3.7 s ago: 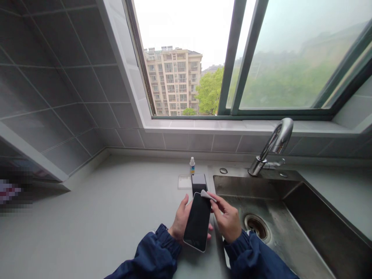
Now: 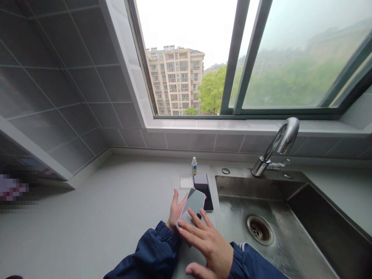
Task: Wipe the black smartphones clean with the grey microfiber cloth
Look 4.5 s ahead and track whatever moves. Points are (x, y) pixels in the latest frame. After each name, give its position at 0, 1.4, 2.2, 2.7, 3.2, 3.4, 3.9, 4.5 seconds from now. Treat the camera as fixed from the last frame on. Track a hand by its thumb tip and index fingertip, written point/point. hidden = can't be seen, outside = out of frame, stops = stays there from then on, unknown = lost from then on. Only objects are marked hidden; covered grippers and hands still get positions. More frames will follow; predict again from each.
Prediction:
black smartphone with light rim: (191, 209) (193, 219) (193, 210) (195, 220) (197, 226) (197, 227) (194, 215) (191, 210)
grey microfiber cloth: (188, 219) (195, 203) (190, 218) (200, 205) (205, 201) (205, 202) (194, 213) (189, 220)
left hand: (179, 188)/(196, 188) (182, 189)/(203, 191) (181, 189)/(197, 189) (186, 192)/(204, 192) (192, 194)/(209, 193) (192, 195)/(209, 193) (180, 190)/(198, 191) (179, 189)/(194, 187)
right hand: (186, 274)/(179, 230) (193, 240)/(189, 208) (188, 260)/(179, 231) (195, 234)/(190, 210) (203, 216)/(202, 196) (202, 220)/(201, 197) (189, 255)/(183, 221) (189, 268)/(179, 232)

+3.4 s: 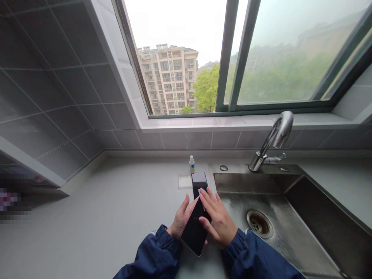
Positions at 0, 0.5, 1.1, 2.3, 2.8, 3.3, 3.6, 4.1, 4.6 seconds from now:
black smartphone with light rim: (196, 226) (194, 214) (191, 209) (194, 219) (192, 216) (190, 211) (188, 207) stops
grey microfiber cloth: (204, 201) (193, 213) (189, 219) (207, 198) (202, 202) (196, 213) (192, 217) (192, 215) (195, 208)
left hand: (190, 194)/(207, 192) (178, 190)/(197, 189) (177, 189)/(193, 186) (184, 192)/(202, 189) (184, 191)/(200, 189) (181, 188)/(196, 187) stops
right hand: (201, 218)/(200, 196) (189, 255)/(183, 221) (190, 269)/(178, 233) (206, 211)/(203, 192) (203, 219)/(198, 197) (196, 249)/(187, 218) (194, 267)/(183, 231) (193, 258)/(183, 228) (195, 235)/(187, 214)

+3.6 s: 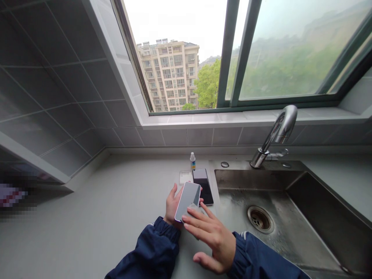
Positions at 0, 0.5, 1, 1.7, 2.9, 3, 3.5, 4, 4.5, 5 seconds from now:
black smartphone with light rim: (188, 203) (188, 202) (189, 200) (194, 212) (195, 214) (194, 214) (192, 205) (192, 205) (193, 209) (194, 221)
grey microfiber cloth: (193, 212) (193, 210) (195, 204) (204, 195) (196, 204) (194, 207) (189, 215) (187, 218) (192, 213) (205, 199)
left hand: (180, 184)/(194, 182) (179, 183)/(195, 183) (180, 185)/(195, 181) (189, 189)/(202, 185) (182, 187)/(204, 188) (180, 186)/(202, 188) (176, 184)/(198, 185) (177, 184)/(198, 186) (179, 185)/(200, 188) (187, 187)/(209, 193)
right hand: (195, 260)/(184, 226) (193, 252)/(184, 223) (196, 229)/(188, 209) (202, 212)/(202, 191) (191, 243)/(186, 211) (190, 248)/(184, 215) (189, 265)/(179, 231) (190, 264)/(179, 231) (192, 249)/(183, 220) (205, 210)/(199, 193)

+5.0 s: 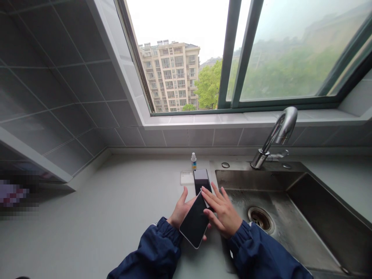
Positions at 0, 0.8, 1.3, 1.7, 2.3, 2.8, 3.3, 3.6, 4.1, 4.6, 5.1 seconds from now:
black smartphone with light rim: (195, 220) (195, 220) (194, 214) (193, 208) (194, 211) (194, 214) (193, 212) (191, 207) (189, 204) (191, 207) (192, 211)
grey microfiber cloth: (206, 198) (207, 196) (200, 207) (194, 219) (203, 207) (211, 198) (202, 208) (196, 217) (195, 223) (203, 207) (205, 204)
left hand: (188, 187)/(210, 193) (187, 186)/(212, 193) (185, 185)/(207, 191) (183, 184)/(205, 190) (187, 186)/(208, 192) (187, 187)/(208, 193) (187, 186)/(207, 190) (184, 184)/(204, 189) (181, 183)/(201, 189) unknown
right hand: (206, 210)/(201, 193) (207, 211)/(202, 192) (197, 237)/(191, 209) (195, 265)/(184, 227) (203, 230)/(195, 206) (210, 214)/(203, 194) (200, 237)/(193, 210) (197, 251)/(188, 219) (196, 258)/(185, 224) (202, 230)/(195, 206) (204, 219)/(197, 201)

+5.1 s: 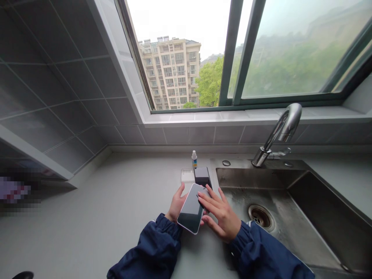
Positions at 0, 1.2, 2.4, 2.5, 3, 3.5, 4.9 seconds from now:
black smartphone with light rim: (192, 208) (193, 208) (196, 215) (196, 213) (193, 205) (179, 192) (183, 175)
grey microfiber cloth: (206, 201) (197, 206) (196, 207) (194, 214) (192, 225) (192, 227) (191, 231)
left hand: (186, 183)/(205, 188) (187, 183)/(206, 188) (186, 185)/(210, 195) (183, 184)/(209, 194) (181, 182)/(204, 189) (167, 176)/(184, 176) (181, 161)/(181, 161)
right hand: (205, 217)/(198, 199) (195, 234)/(189, 211) (191, 240)/(187, 210) (190, 248)/(184, 217) (196, 234)/(183, 225) (196, 232)/(188, 227) (196, 234)/(187, 228)

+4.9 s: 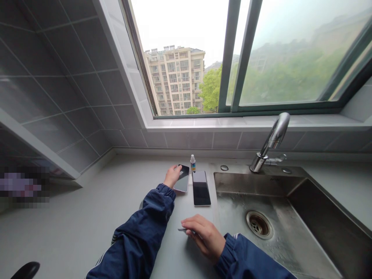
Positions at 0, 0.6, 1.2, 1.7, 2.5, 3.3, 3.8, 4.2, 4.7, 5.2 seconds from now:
all-black smartphone: (201, 188) (201, 188) (201, 188) (200, 187) (201, 188) (196, 194) (189, 191) (194, 198) stops
grey microfiber cloth: (185, 230) (193, 220) (208, 202) (208, 203) (207, 202) (202, 216) (209, 203) (221, 194) (219, 193) (210, 190)
left hand: (180, 165)/(180, 164) (187, 181)/(183, 171) (201, 197)/(196, 187) (201, 196)/(192, 185) (203, 192)/(200, 193) (197, 196)/(199, 187) (183, 185)/(197, 188) (184, 186)/(203, 192) (187, 187)/(206, 195) (187, 187)/(204, 191)
right hand: (189, 234)/(181, 227) (197, 218)/(190, 214) (211, 194)/(205, 195) (210, 194)/(205, 196) (211, 194)/(207, 200) (201, 208)/(202, 216) (212, 194)/(206, 199) (227, 184)/(221, 184) (223, 186)/(217, 183) (210, 195)/(206, 187)

